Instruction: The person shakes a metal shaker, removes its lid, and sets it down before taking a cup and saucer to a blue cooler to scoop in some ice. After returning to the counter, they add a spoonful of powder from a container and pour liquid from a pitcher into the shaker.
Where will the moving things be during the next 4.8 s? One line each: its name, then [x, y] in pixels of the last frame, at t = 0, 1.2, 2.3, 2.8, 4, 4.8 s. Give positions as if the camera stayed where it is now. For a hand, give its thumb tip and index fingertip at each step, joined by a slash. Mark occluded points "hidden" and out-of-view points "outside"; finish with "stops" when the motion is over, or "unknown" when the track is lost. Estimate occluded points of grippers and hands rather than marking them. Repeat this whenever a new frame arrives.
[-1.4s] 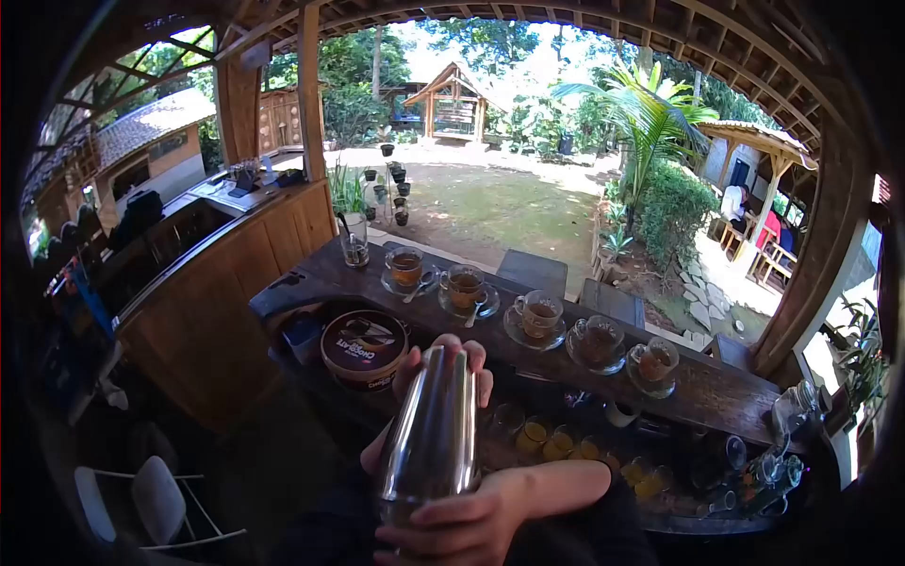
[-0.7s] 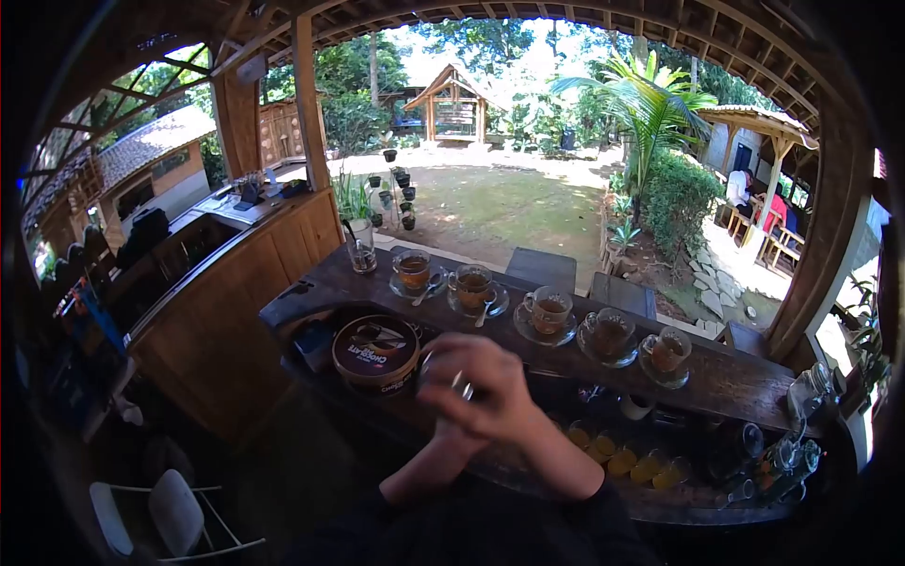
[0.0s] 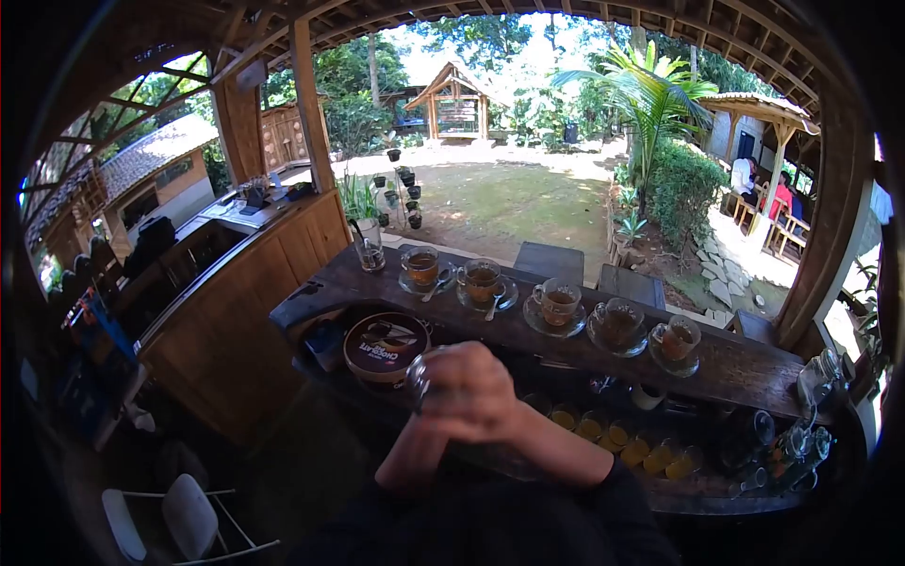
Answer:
steel cocktail shaker: [428, 382] [447, 433] [615, 463] [694, 525] [581, 400] [514, 383]
small steel shaker cap: hidden hidden hidden hidden [591, 376] [505, 370]
left hand: [440, 356]/[438, 361] [447, 356]/[471, 361] [608, 401]/[641, 404] [676, 427]/[712, 427] [534, 374]/[558, 358] [501, 358]/[530, 358]
right hand: [432, 428]/[430, 412] [443, 505]/[420, 508] [629, 511]/[638, 502] [712, 545]/[735, 550] [607, 485]/[636, 470] [518, 440]/[520, 396]

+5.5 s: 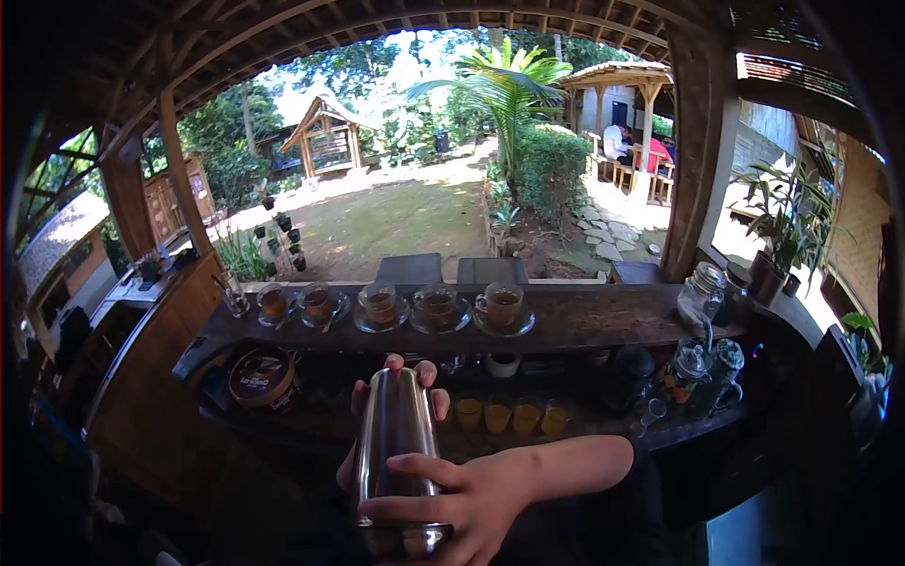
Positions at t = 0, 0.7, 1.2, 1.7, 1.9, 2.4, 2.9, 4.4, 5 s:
steel cocktail shaker: [399, 456] [743, 365] [765, 380] [786, 408] [757, 419] [552, 474] [520, 483] [423, 454] [408, 424]
small steel shaker cap: [447, 351] [777, 367] [803, 392] [809, 440] [810, 461] [593, 448] [557, 462] [587, 434] [587, 434]
left hand: [361, 373]/[397, 357] [688, 346]/[702, 328] [725, 332]/[743, 340] [746, 349]/[758, 360] [716, 363]/[736, 380] [518, 467]/[535, 473] [495, 476]/[514, 481] [411, 452]/[436, 457] [378, 429]/[394, 409]
right hand: [437, 546]/outside [717, 418]/[797, 369] [753, 408]/[816, 375] [758, 401]/[803, 386] [734, 458]/[807, 402] [581, 452]/[589, 441] [550, 479]/[547, 456] [426, 474]/[426, 439] [395, 455]/[425, 422]

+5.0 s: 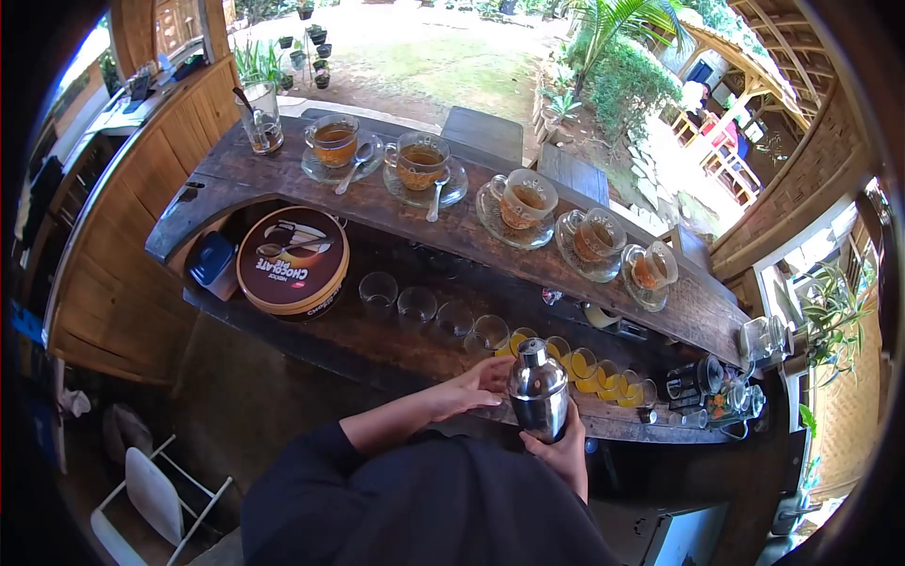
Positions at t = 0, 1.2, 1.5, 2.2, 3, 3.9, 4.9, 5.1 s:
steel cocktail shaker: [539, 395] [533, 394] [532, 397] [536, 390] [541, 382] [539, 324] [528, 311] [529, 311]
left hand: [505, 399]/[515, 363] [504, 371]/[511, 355] [502, 372]/[509, 357] [500, 363]/[511, 358] [493, 350]/[517, 359] [480, 318]/[526, 340] [472, 313]/[528, 337] [473, 313]/[528, 337]
right hand: [523, 438]/[556, 393] [556, 440]/[574, 399] [553, 443]/[572, 403] [560, 444]/[580, 401] [564, 448]/[598, 394] [569, 346]/[595, 294] [560, 313]/[573, 257] [561, 315]/[575, 259]

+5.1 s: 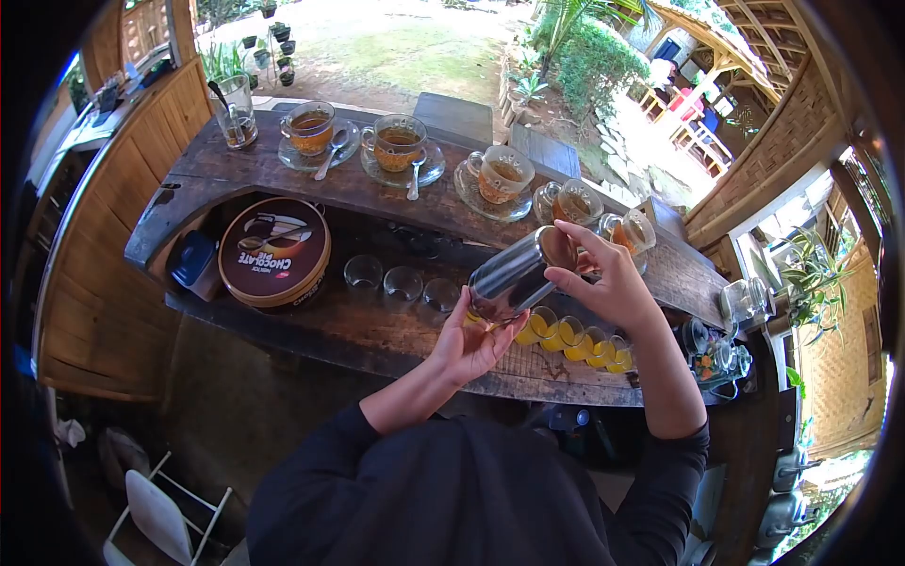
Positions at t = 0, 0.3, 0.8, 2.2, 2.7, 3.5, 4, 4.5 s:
steel cocktail shaker: [518, 279] [516, 280] [514, 281] [507, 283] [512, 285] [525, 304] [550, 363] [644, 401]
left hand: [461, 286]/[517, 307] [460, 287]/[515, 309] [456, 289]/[510, 310] [448, 286]/[505, 314] [456, 286]/[510, 315] [464, 289]/[510, 312] [547, 370]/[533, 310] [650, 429]/[651, 371]
right hand: [551, 277]/[559, 223] [548, 276]/[558, 225] [546, 279]/[557, 228] [537, 286]/[551, 232] [539, 290]/[559, 236] [561, 348]/[584, 278] [579, 419]/[601, 376] [637, 388]/[649, 377]

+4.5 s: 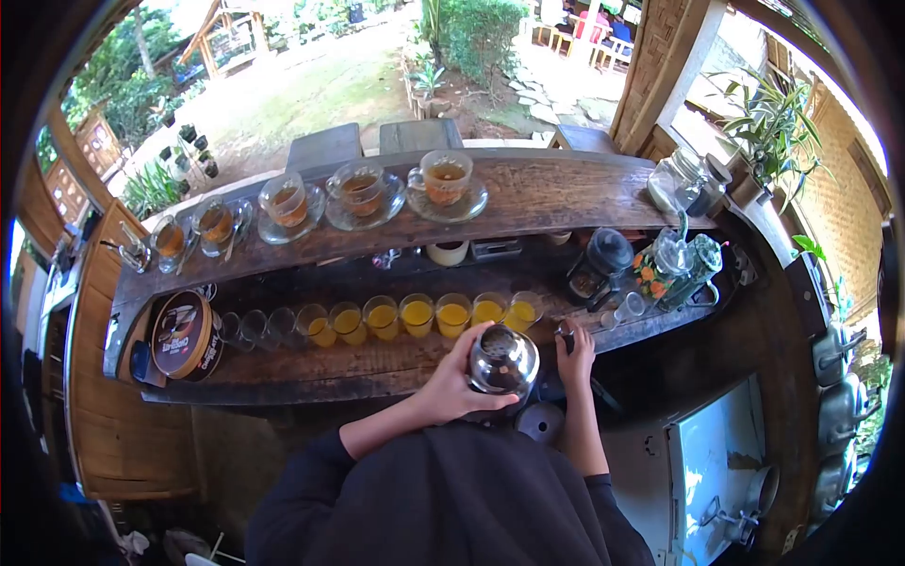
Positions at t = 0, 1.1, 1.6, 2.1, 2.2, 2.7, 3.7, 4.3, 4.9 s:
steel cocktail shaker: [502, 365] [596, 298] [594, 305] [593, 301] [593, 301] [593, 301] [593, 301] hidden hidden
small steel shaker cap: [566, 338] [612, 283] [603, 292] [602, 289] [602, 289] [602, 289] [602, 289] hidden hidden
glass teacup with saucer: [287, 205] [287, 205] [287, 205] [287, 205] [287, 205] [287, 205] [285, 207] [214, 295] [161, 508]
left hand: [511, 402]/[493, 325] [604, 327]/[579, 272] [592, 338]/[574, 278] [369, 369]/[384, 354] [305, 377]/[318, 369] [235, 298]/[246, 288] [271, 243]/[263, 223] [215, 342]/[198, 319] [186, 537]/[170, 528]
right hand: [559, 340]/[569, 321] [609, 293]/[612, 271] [602, 301]/[615, 277] [624, 326]/[662, 304] [597, 347]/[643, 312] [271, 229]/[297, 172] [267, 220]/[295, 173] [207, 319]/[208, 252] [174, 524]/[133, 483]

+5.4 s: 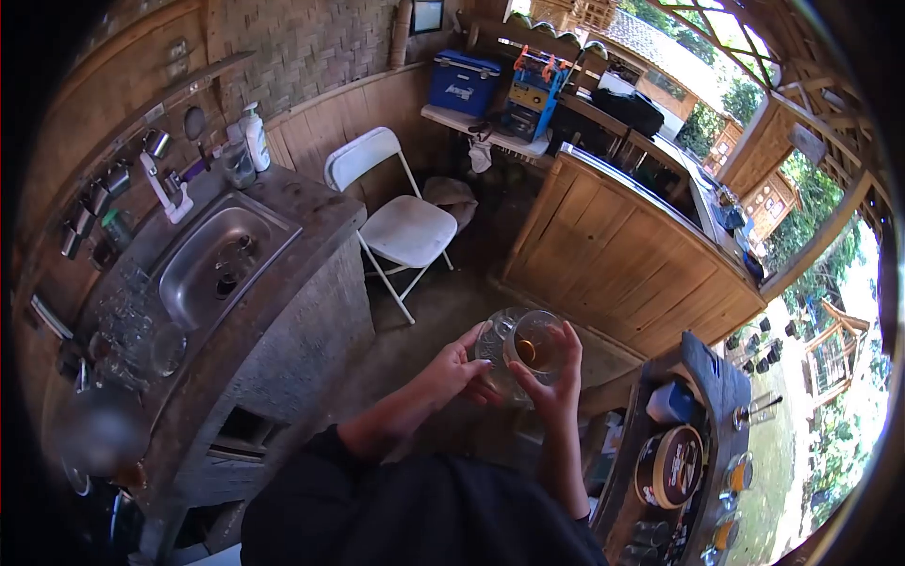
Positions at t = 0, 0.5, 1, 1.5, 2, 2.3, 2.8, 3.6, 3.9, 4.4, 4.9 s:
glass teacup with saucer: [529, 348] [539, 235] [526, 184] [516, 144] [519, 121] [521, 118] [526, 118] [489, 108] [471, 107] [463, 111] [466, 113]
left hand: [490, 364]/[487, 323] [517, 249]/[505, 230] [509, 193]/[497, 183] [501, 147]/[493, 144] [509, 125]/[500, 123] [512, 123]/[502, 121] [514, 121]/[508, 119] [478, 111]/[476, 110] [461, 110]/[457, 109] [455, 115]/[450, 116] [458, 115]/[454, 116]
right hand: [512, 367]/[567, 323] [533, 247]/[564, 216] [523, 191]/[542, 168] [511, 147]/[528, 135] [517, 122]/[528, 112] [520, 117]/[530, 110] [524, 115]/[535, 111] [485, 106]/[497, 103] [468, 106]/[479, 101] [463, 110]/[468, 105] [466, 111]/[470, 107]

